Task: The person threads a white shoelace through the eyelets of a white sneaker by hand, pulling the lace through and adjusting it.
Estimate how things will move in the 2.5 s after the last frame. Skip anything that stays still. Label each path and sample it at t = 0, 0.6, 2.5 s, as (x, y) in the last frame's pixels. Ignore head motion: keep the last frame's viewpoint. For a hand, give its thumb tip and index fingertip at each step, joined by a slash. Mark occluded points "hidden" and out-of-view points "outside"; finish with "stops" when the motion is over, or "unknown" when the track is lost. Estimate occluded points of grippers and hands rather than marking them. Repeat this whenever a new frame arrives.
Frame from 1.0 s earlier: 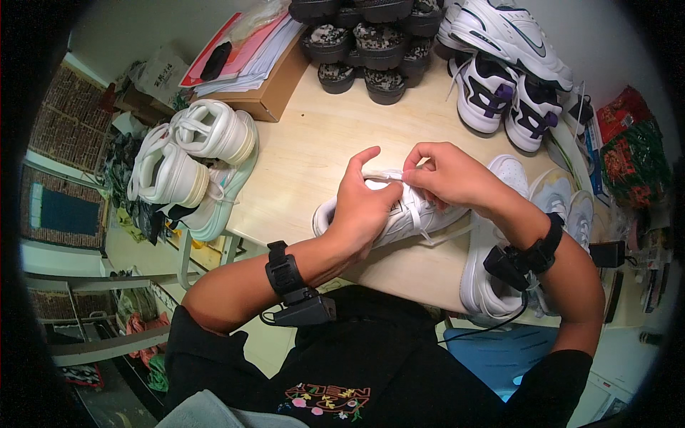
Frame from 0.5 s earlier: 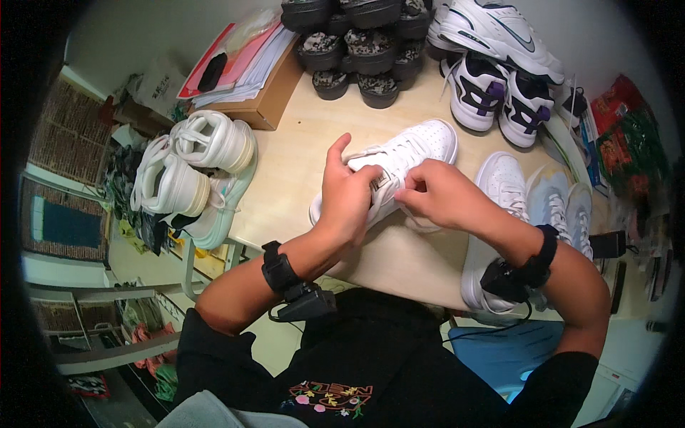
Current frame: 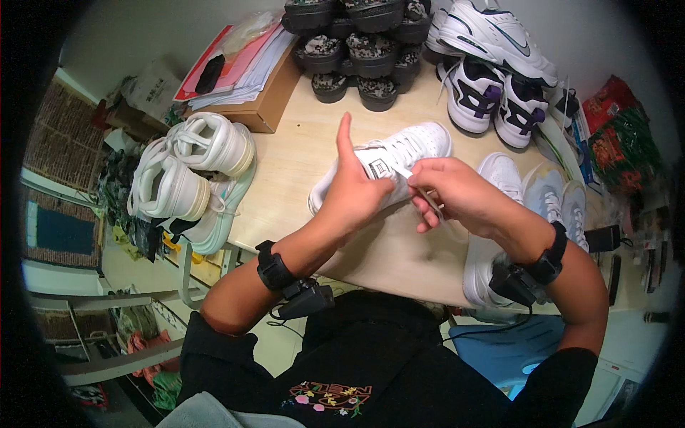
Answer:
white shoelace: (412, 184) (435, 166) (415, 154)
left hand: (385, 178)/(345, 120) (385, 181)/(380, 142) (382, 171)/(389, 170)
right hand: (411, 181)/(412, 197) (448, 175)/(433, 207) (406, 168)/(405, 165)

